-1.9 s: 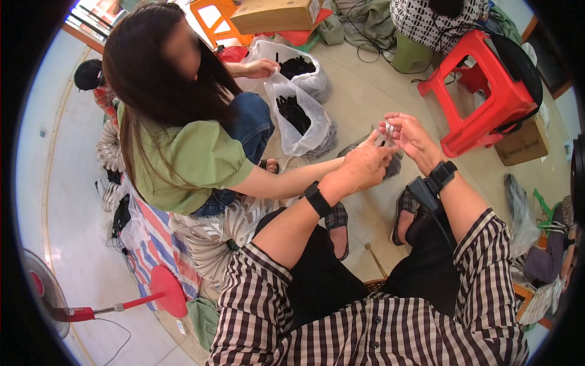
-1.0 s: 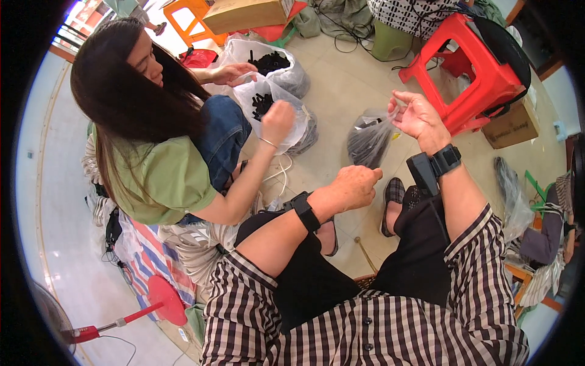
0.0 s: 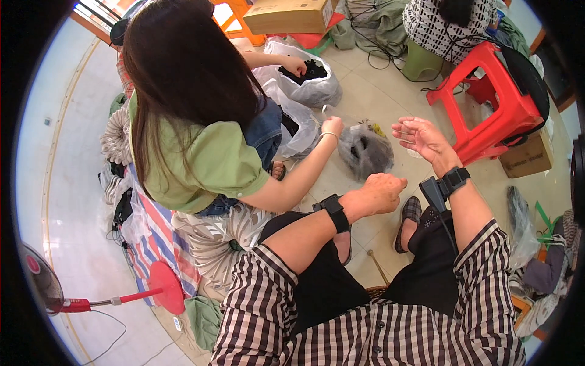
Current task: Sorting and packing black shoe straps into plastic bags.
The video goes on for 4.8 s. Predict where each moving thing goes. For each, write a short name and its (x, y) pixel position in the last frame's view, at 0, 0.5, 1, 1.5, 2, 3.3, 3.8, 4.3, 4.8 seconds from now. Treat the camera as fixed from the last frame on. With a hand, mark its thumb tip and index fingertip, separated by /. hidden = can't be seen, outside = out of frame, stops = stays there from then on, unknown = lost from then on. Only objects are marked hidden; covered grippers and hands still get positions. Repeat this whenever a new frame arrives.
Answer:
right hand: (407, 123)/(403, 122) (405, 131)/(396, 129) (394, 163)/(386, 162) (428, 132)/(419, 129) (426, 135)/(418, 132) unknown

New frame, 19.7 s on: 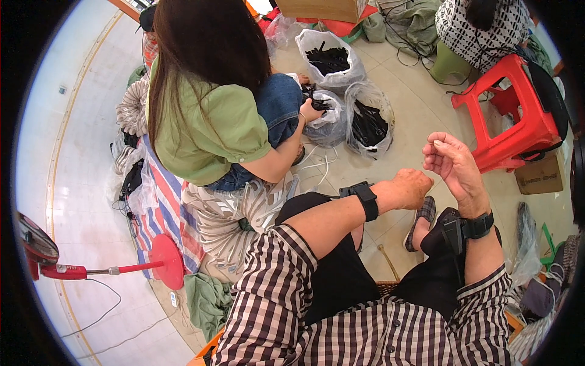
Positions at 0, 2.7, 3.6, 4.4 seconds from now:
left hand: (417, 196)/(422, 190) (408, 185)/(411, 180) (408, 183)/(412, 179) (401, 176)/(402, 175)

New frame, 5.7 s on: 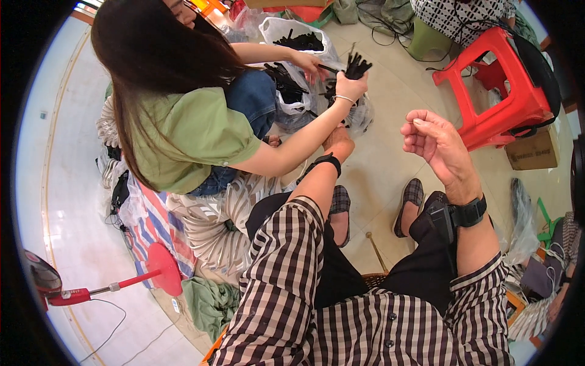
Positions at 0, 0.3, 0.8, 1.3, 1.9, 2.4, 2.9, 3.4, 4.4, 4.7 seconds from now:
clear plastic bag of black straps: (355, 112) (350, 106) (346, 106) (347, 121) (323, 128) (340, 121) (351, 124) (343, 123) (331, 118) (331, 119)
left hand: (345, 140)/(342, 132) (339, 134)/(334, 125) (361, 149)/(359, 142) (372, 162)/(372, 159) (350, 176)/(352, 174) (351, 197)/(354, 197) (341, 188)/(342, 187) (336, 188)/(340, 183) (342, 188)/(346, 182) (343, 187)/(348, 180)

